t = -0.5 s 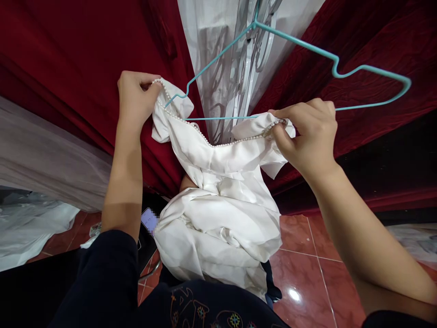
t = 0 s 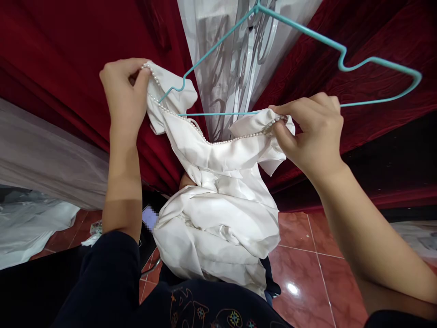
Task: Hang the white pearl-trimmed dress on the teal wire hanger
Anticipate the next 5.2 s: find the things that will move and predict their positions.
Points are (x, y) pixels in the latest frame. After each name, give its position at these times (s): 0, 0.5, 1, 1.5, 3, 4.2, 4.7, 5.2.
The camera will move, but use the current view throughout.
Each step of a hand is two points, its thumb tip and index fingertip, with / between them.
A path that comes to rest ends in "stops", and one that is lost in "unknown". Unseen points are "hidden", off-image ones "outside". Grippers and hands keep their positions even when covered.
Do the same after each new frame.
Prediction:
teal wire hanger: (268, 68) (267, 71) (268, 71) (263, 69) (250, 79) (257, 80) (255, 76) (250, 73)
right hand: (277, 120)/(267, 119) (277, 122)/(268, 120) (276, 121)/(268, 118) (271, 121)/(263, 121) (422, 69)/(423, 92) (291, 124)/(267, 136) (291, 123)/(269, 136) (288, 119)/(264, 131)

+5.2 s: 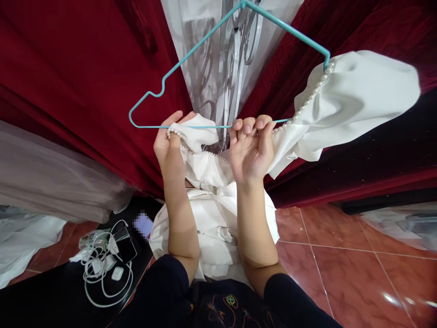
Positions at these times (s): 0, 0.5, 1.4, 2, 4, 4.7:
teal wire hanger: (238, 73) (228, 76) (229, 77) (241, 77) (231, 73) (223, 76)
left hand: (176, 124)/(180, 120) (172, 124)/(179, 129) (165, 126)/(175, 130) (176, 136)/(182, 133) (193, 116)/(194, 126) (192, 115)/(194, 126)
right hand: (277, 117)/(254, 130) (287, 108)/(313, 101) (335, 105)/(344, 106) (252, 131)/(257, 133) (358, 73)/(365, 89) (325, 59)/(351, 37)

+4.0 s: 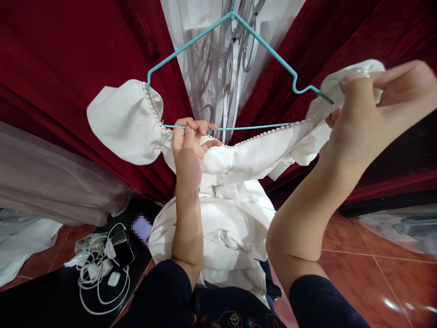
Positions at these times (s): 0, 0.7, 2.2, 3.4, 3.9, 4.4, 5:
teal wire hanger: (231, 80) (223, 83) (233, 81) (216, 80) (209, 80) (219, 81) (239, 82)
left hand: (194, 120)/(195, 130) (193, 120)/(194, 130) (118, 117)/(114, 107) (186, 124)/(192, 128) (182, 128)/(189, 132) (189, 126)/(193, 131) (194, 130)/(199, 130)
right hand: (351, 82)/(358, 97) (319, 69)/(342, 50) (274, 124)/(254, 135) (261, 123)/(249, 126) (309, 81)/(313, 75) (329, 90)/(335, 88) (256, 124)/(254, 114)

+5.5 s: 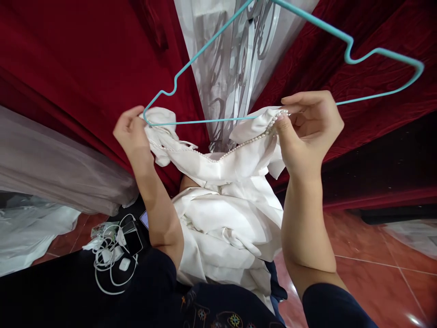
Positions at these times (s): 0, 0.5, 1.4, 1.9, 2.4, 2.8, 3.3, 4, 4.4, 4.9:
white pearl-trimmed dress: (222, 196) (223, 197) (225, 196) (222, 194) (224, 195) (219, 196) (220, 198) (213, 196) (222, 196) (222, 195)
teal wire hanger: (270, 66) (269, 65) (250, 71) (248, 69) (241, 68) (240, 69) (253, 71) (245, 74) (233, 67) (220, 67)
left hand: (141, 117)/(144, 109) (178, 41)/(181, 15) (196, 115)/(199, 125) (193, 111)/(197, 126) (195, 115)/(196, 126) (194, 115)/(198, 125) (188, 129)/(185, 124) (125, 110)/(120, 113) (194, 116)/(202, 117) (182, 110)/(191, 116)
right hand: (278, 113)/(282, 106) (273, 116)/(274, 112) (374, 118)/(403, 106) unknown

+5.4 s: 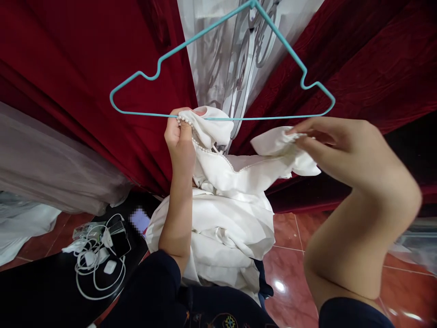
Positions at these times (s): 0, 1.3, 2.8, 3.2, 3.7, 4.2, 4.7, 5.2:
teal wire hanger: (234, 71) (263, 73) (245, 74) (244, 73) (241, 71) (255, 73) stops
left hand: (186, 106)/(193, 116) (177, 35)/(166, 32) (191, 102)/(191, 118) (192, 105)/(194, 120) (191, 105)/(196, 119) (207, 126)/(219, 131) (178, 108)/(171, 93) (147, 119)/(146, 118)
right hand: (294, 138)/(286, 136) (273, 118)/(270, 118) (363, 97)/(372, 108) (348, 104)/(358, 111) (310, 73)/(323, 71) (238, 134)/(236, 125) (236, 132)/(232, 124) (241, 124)/(237, 125)

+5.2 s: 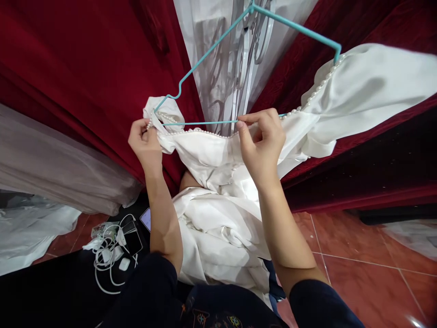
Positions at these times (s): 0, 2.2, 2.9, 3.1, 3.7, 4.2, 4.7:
white pearl-trimmed dress: (218, 196) (227, 198) (225, 198) (221, 197) (223, 198) (227, 198) (221, 192)
teal wire hanger: (251, 73) (242, 75) (265, 70) (268, 68) (275, 68) (268, 67) (247, 73)
left hand: (152, 123)/(151, 122) (198, 126)/(206, 124) (180, 139)/(165, 121) (147, 130)/(139, 133) (175, 49)/(176, 67) (203, 116)/(224, 108) (194, 115)/(196, 127)
right hand: (242, 122)/(238, 123) (335, 100)/(338, 96) (277, 118)/(270, 114) (276, 120)/(268, 117) (271, 120)/(268, 121) (271, 124)/(268, 123) (349, 120)/(359, 125)

